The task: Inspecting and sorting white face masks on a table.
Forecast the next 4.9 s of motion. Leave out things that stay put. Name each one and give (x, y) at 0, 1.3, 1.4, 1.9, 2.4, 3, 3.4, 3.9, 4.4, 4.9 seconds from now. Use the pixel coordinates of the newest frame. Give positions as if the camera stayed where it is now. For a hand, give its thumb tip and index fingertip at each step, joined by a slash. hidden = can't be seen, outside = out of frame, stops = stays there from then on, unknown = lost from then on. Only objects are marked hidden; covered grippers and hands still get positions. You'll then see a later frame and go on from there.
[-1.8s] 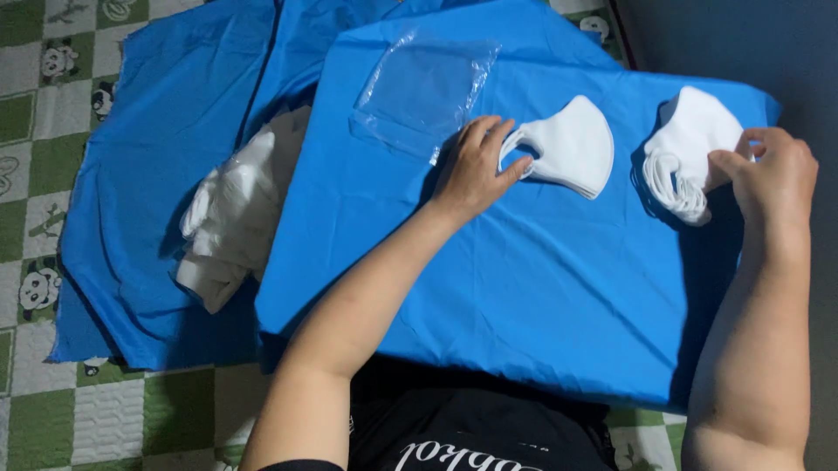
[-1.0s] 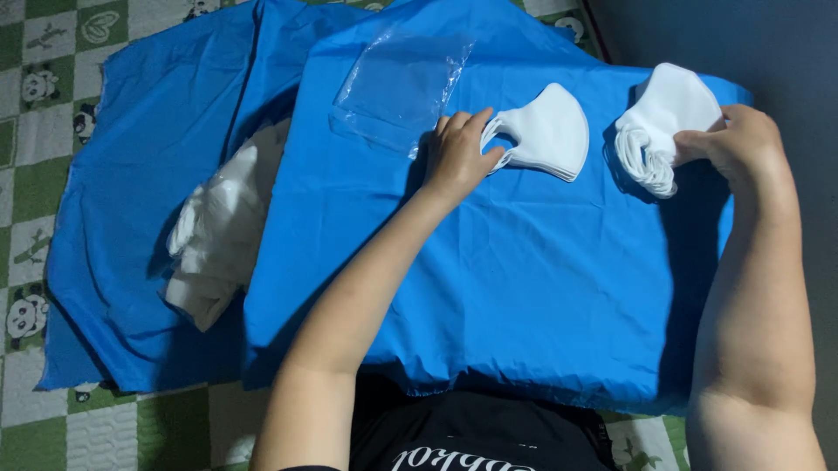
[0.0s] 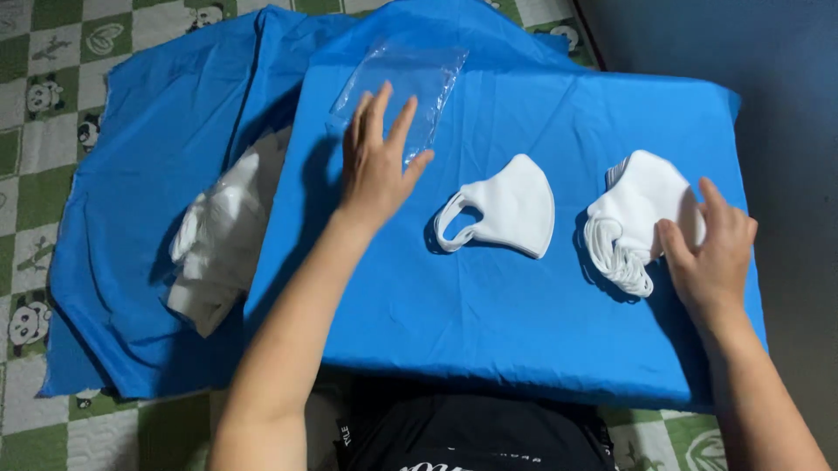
clear plastic bag: (403, 92) (390, 131) (386, 131) (360, 139) stops
thick pile of white masks: (642, 216) (671, 161) (670, 162) (664, 173) (687, 111) (679, 135) stops
white face mask: hidden hidden hidden hidden hidden hidden (677, 137) (681, 140) (544, 147) (523, 169)
left hand: (432, 160)/(418, 109) (420, 206)/(399, 162) (423, 210)/(395, 162) (498, 169)/(474, 126) (486, 178)/(462, 142) (515, 230)/(504, 151) (530, 234)/(516, 160) (533, 222)/(513, 153) (500, 187)/(488, 129) (459, 194)/(462, 165)
right hand: (668, 227)/(702, 185) (675, 198)/(697, 160) (671, 201)/(706, 160) (681, 219)/(732, 178) (727, 158)/(754, 110) (700, 165)/(730, 129) (701, 163)/(735, 129) (733, 150)/(734, 147) (588, 172)/(592, 156) (561, 189)/(557, 156)

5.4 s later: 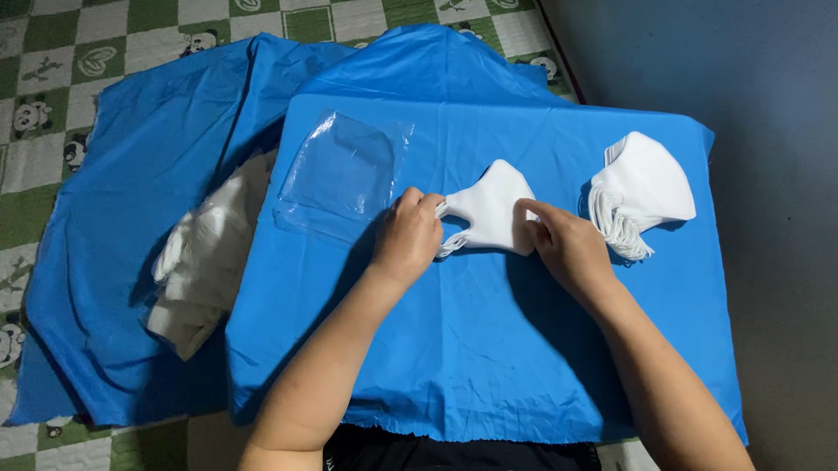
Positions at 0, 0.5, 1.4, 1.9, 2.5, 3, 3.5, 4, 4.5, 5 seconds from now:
white face mask: (647, 178) (647, 178) (616, 171) (512, 196) (499, 208) stops
white face mask: hidden hidden hidden (647, 181) (647, 181) (647, 181) (647, 181) (643, 164) (652, 179) (644, 168)
left hand: (433, 221)/(439, 199) (454, 212)/(446, 180) (470, 205)/(459, 166) (450, 205)/(453, 173) (441, 223)/(444, 196) (450, 206)/(439, 175) (452, 199)/(449, 171) (459, 197)/(453, 168) (462, 199)/(459, 171) (463, 201)/(459, 173)
right hand: (535, 227)/(524, 201) (657, 191)/(687, 162) (657, 182)/(664, 177) (551, 211)/(561, 167) (534, 223)/(526, 199) (650, 186)/(670, 159) (663, 200)/(693, 179) (695, 171)/(702, 169) (696, 182)/(696, 161) (701, 176)/(707, 174)

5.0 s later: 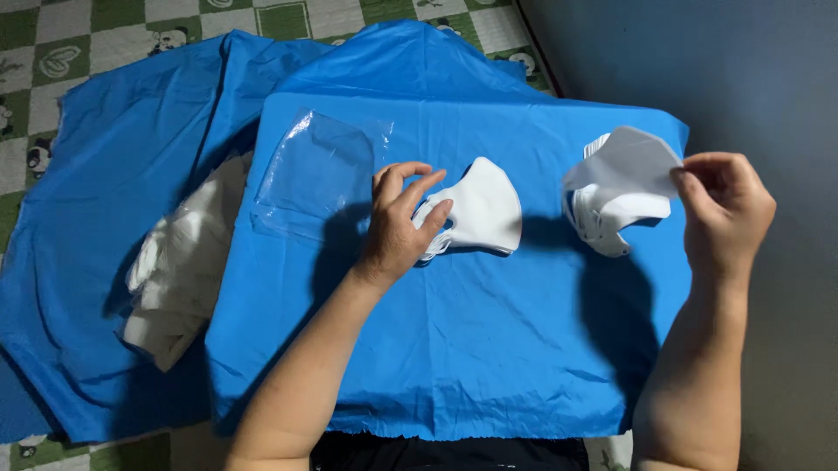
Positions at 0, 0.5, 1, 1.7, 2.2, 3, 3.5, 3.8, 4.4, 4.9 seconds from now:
white face mask: (625, 165) (502, 193) (483, 205) (491, 198) (496, 198) (496, 198) hidden hidden hidden hidden
white face mask: hidden (629, 178) (629, 178) (629, 178) (629, 178) (640, 154) (527, 177) (503, 188) (497, 197) (497, 197)
left hand: (448, 201)/(444, 172) (448, 210)/(451, 168) (431, 231)/(425, 200) (444, 211)/(444, 188) (454, 199)/(438, 165) (449, 194)/(441, 168) (456, 203)/(456, 165) (442, 213)/(444, 180) (450, 207)/(432, 176) (442, 198)/(431, 173)
right hand: (678, 172)/(685, 169) (544, 203)/(551, 171) (521, 217)/(507, 201) (513, 251)/(515, 197) (635, 185)/(670, 156) (682, 167)/(692, 166) (569, 200)/(581, 154) (546, 201)/(553, 164) (611, 183)/(616, 156) (638, 195)/(674, 168)

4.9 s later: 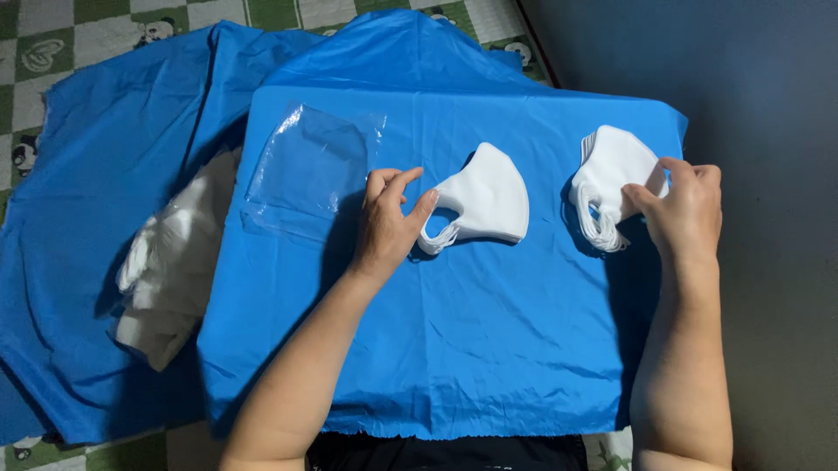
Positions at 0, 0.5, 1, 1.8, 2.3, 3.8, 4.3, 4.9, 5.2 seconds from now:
white face mask: (621, 169) (628, 147) (509, 173) (491, 193) (491, 193) hidden hidden hidden hidden
white face mask: hidden hidden (620, 165) (620, 165) (620, 165) (491, 188) stops
left hand: (433, 195)/(421, 170) (454, 205)/(440, 169) (442, 194)/(440, 158) (444, 210)/(432, 178) (436, 193)/(428, 167) (435, 210)/(437, 180) (434, 214)/(436, 185) (445, 205)/(428, 173) (443, 204)/(428, 172)
right hand: (631, 189)/(666, 161) (672, 165)/(675, 158) (552, 194)/(564, 147) (590, 178)/(590, 160) (644, 188)/(669, 164) (530, 203)/(532, 168) (528, 207)/(516, 187) (642, 187)/(683, 154) (637, 192)/(665, 167)

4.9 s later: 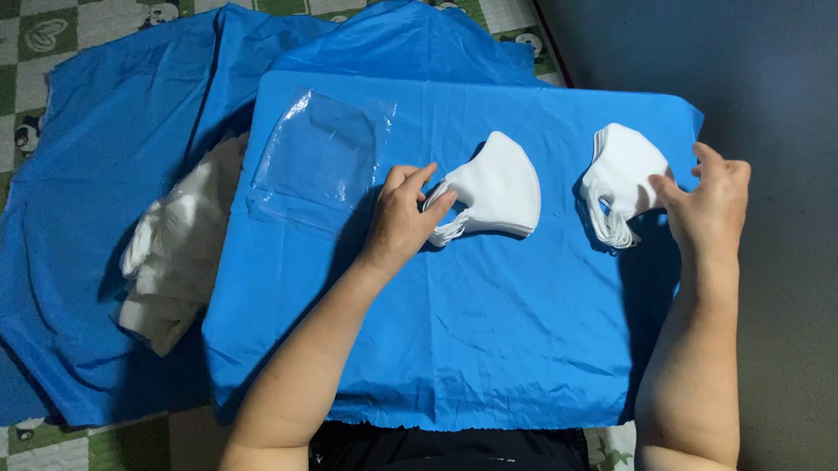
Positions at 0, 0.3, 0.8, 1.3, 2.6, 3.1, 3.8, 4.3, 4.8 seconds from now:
white face mask: (630, 166) (631, 165) (634, 146) (503, 170) (499, 185) (499, 185) (499, 185) hidden hidden
white face mask: hidden hidden hidden (631, 166) (631, 166) (630, 167) (636, 138) (507, 164) (496, 185)
left hand: (451, 196)/(434, 163) (449, 195)/(434, 163) (450, 191)/(434, 154) (443, 192)/(440, 149) (446, 190)/(431, 159) (445, 190)/(431, 159) (459, 193)/(442, 146) (447, 191)/(446, 151) (444, 205)/(441, 173)
right hand: (652, 180)/(694, 147) (646, 185)/(676, 160) (680, 161)/(687, 159) (546, 191)/(557, 149) (653, 188)/(701, 151) (651, 188)/(673, 164) (676, 161)/(685, 158) (552, 186)/(563, 152) (535, 199)/(530, 172)

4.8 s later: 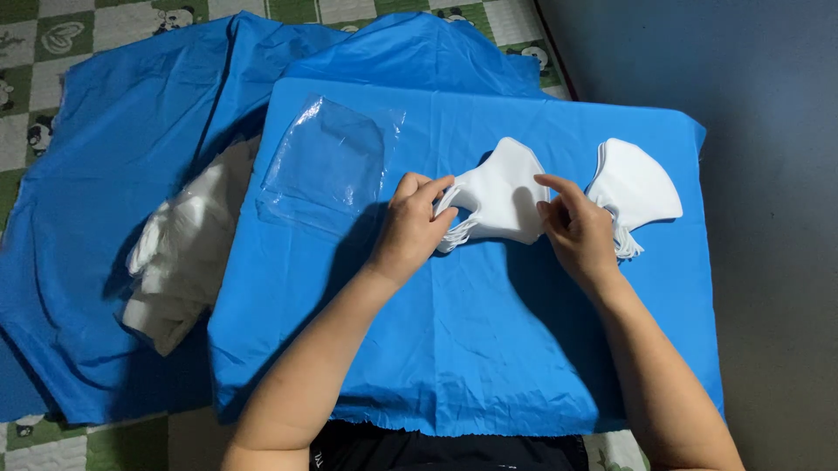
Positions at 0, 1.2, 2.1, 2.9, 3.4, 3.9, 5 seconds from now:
white face mask: (638, 182) (634, 179) (635, 159) (505, 192) stops
white face mask: hidden hidden hidden (635, 183) (635, 183) (635, 183) (645, 165)
left hand: (452, 210)/(451, 178) (450, 195)/(440, 165) (460, 197)/(451, 156) (445, 203)/(448, 173) (446, 212)/(444, 178) (454, 200)/(443, 169) (458, 197)/(445, 162)
right hand: (543, 206)/(539, 179) (650, 199)/(674, 183) (673, 181)/(681, 176) (541, 208)/(541, 172) (544, 209)/(536, 187) (651, 194)/(692, 158) (684, 175)/(688, 172)

